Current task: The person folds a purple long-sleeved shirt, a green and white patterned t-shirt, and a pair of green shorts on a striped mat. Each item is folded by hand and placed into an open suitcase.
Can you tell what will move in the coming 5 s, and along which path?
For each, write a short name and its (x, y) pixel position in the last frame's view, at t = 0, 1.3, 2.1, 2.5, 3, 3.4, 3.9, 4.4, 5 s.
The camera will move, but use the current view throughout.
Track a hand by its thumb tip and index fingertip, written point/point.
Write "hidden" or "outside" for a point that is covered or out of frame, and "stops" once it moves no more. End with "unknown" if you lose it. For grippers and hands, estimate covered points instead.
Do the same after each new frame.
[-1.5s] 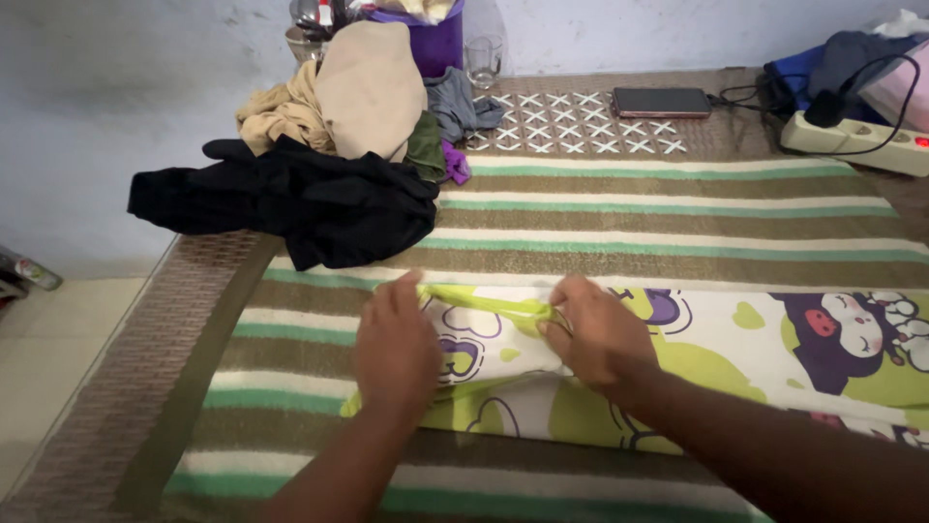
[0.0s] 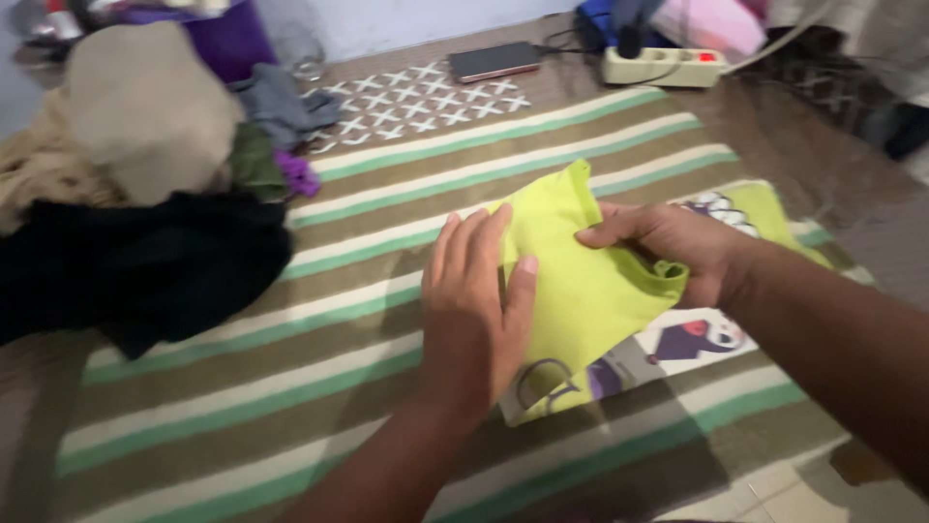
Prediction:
green and white patterned t-shirt: (610, 298) (662, 295) (690, 339) (674, 354) (682, 347) (692, 329) (705, 313) (699, 297) (696, 292)
left hand: (529, 265)/(502, 206) (548, 272)/(548, 233) (552, 395)/(572, 385) (593, 410)/(596, 392) (571, 423)/(605, 395) (612, 362)/(639, 341) (637, 343)/(650, 318) (649, 326)/(660, 305) (649, 332)/(684, 281)
right hand: (584, 239)/(548, 231) (723, 275)/(719, 230) (638, 449)/(644, 436) (631, 456)/(660, 447) (616, 463)/(634, 426) (661, 408)/(664, 374) (639, 413)/(661, 351) (676, 352)/(685, 315) (679, 353)/(688, 298)

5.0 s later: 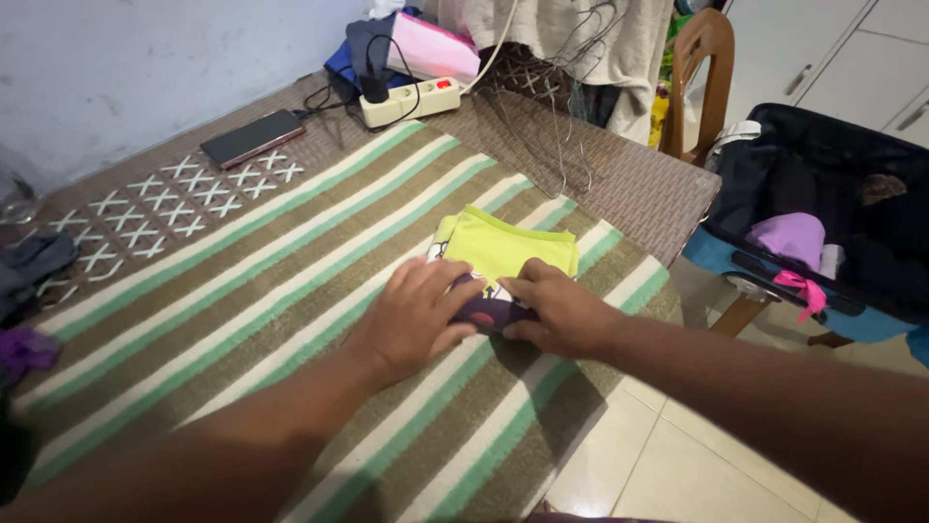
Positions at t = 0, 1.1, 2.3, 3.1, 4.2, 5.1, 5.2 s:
green and white patterned t-shirt: (496, 279) (514, 244) (620, 233) outside (890, 223) (894, 227) (901, 227)
left hand: (473, 333)/(477, 278) (507, 245)/(502, 205) (618, 185)/(621, 203) outside/(923, 237) (870, 241)/(895, 212) (866, 245)/(899, 217) (875, 235)/(905, 205)
right hand: (510, 335)/(499, 284) (510, 229)/(514, 219) (628, 216)/(594, 247) outside/(919, 249) (875, 241)/(869, 248) (905, 280)/(922, 267) (925, 277)/outside

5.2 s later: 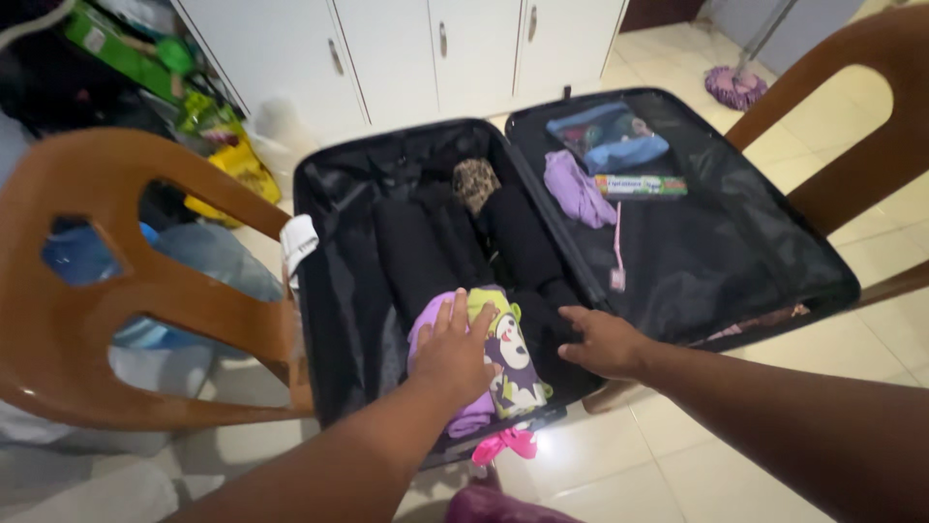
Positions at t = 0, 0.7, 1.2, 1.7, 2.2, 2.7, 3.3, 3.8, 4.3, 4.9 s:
green and white patterned t-shirt: (508, 353) (503, 384) hidden hidden hidden hidden hidden hidden hidden hidden
left hand: (496, 372)/(489, 305) (434, 337)/(363, 268) unknown
right hand: (565, 353)/(564, 309) (542, 291)/(525, 245) unknown

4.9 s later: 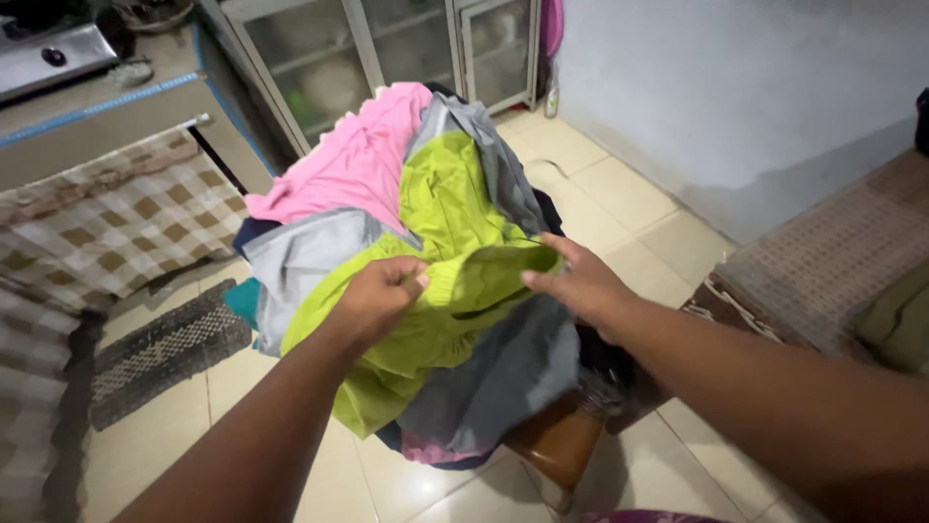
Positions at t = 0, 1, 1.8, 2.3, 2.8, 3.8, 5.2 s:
lime green shorts: (428, 283) (644, 321) outside hidden hidden hidden hidden
left hand: (428, 279)/(431, 289) (683, 117)/(710, 157) unknown
right hand: (528, 277)/(533, 248) outside unknown

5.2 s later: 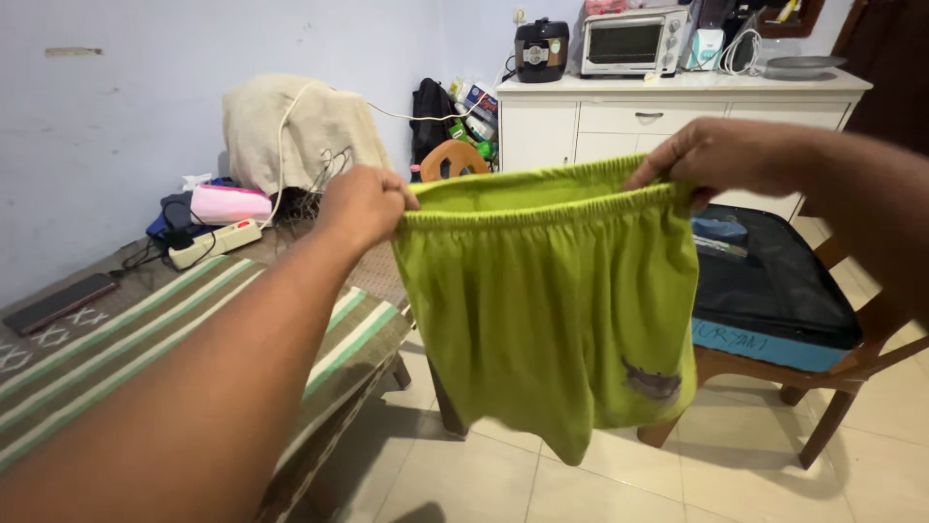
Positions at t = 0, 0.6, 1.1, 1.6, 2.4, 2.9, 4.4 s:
lime green shorts: (552, 298) (539, 302) (562, 329) (578, 354) (506, 376) (459, 350) (37, 203)
left hand: (396, 201)/(413, 207) (417, 182)/(435, 191) (452, 192)/(426, 193) (461, 322)/(524, 286) (518, 254)/(510, 247) (455, 304)/(496, 243) outside
right hand: (666, 190)/(626, 201) (667, 157)/(673, 181) (710, 146)/(732, 182) (687, 182)/(710, 210) (492, 332)/(492, 295) (587, 381)/(587, 372) (231, 119)/(247, 101)

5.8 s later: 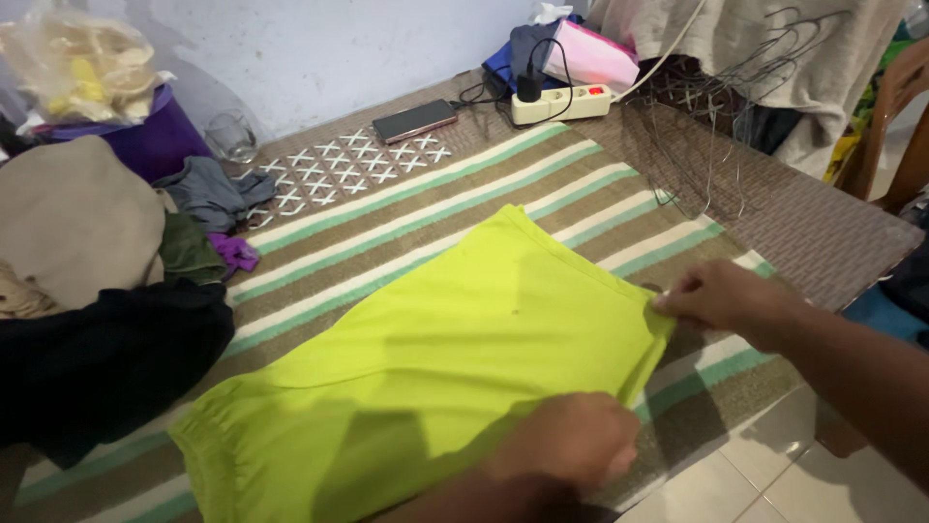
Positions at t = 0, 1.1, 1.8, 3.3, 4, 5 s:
lime green shorts: (428, 370) (413, 359) (438, 348) (411, 364) (452, 337) (491, 321)
left hand: (620, 454)/(615, 441) (505, 351)/(486, 333) (322, 444)/(291, 405) (265, 407)/(292, 395) (370, 356)/(370, 345) (417, 335)/(432, 314)
right hand: (653, 307)/(667, 315) (563, 262)/(571, 265) (533, 324)/(512, 286) (318, 462)/(328, 427) (374, 461)/(402, 417) (416, 430)/(427, 367)

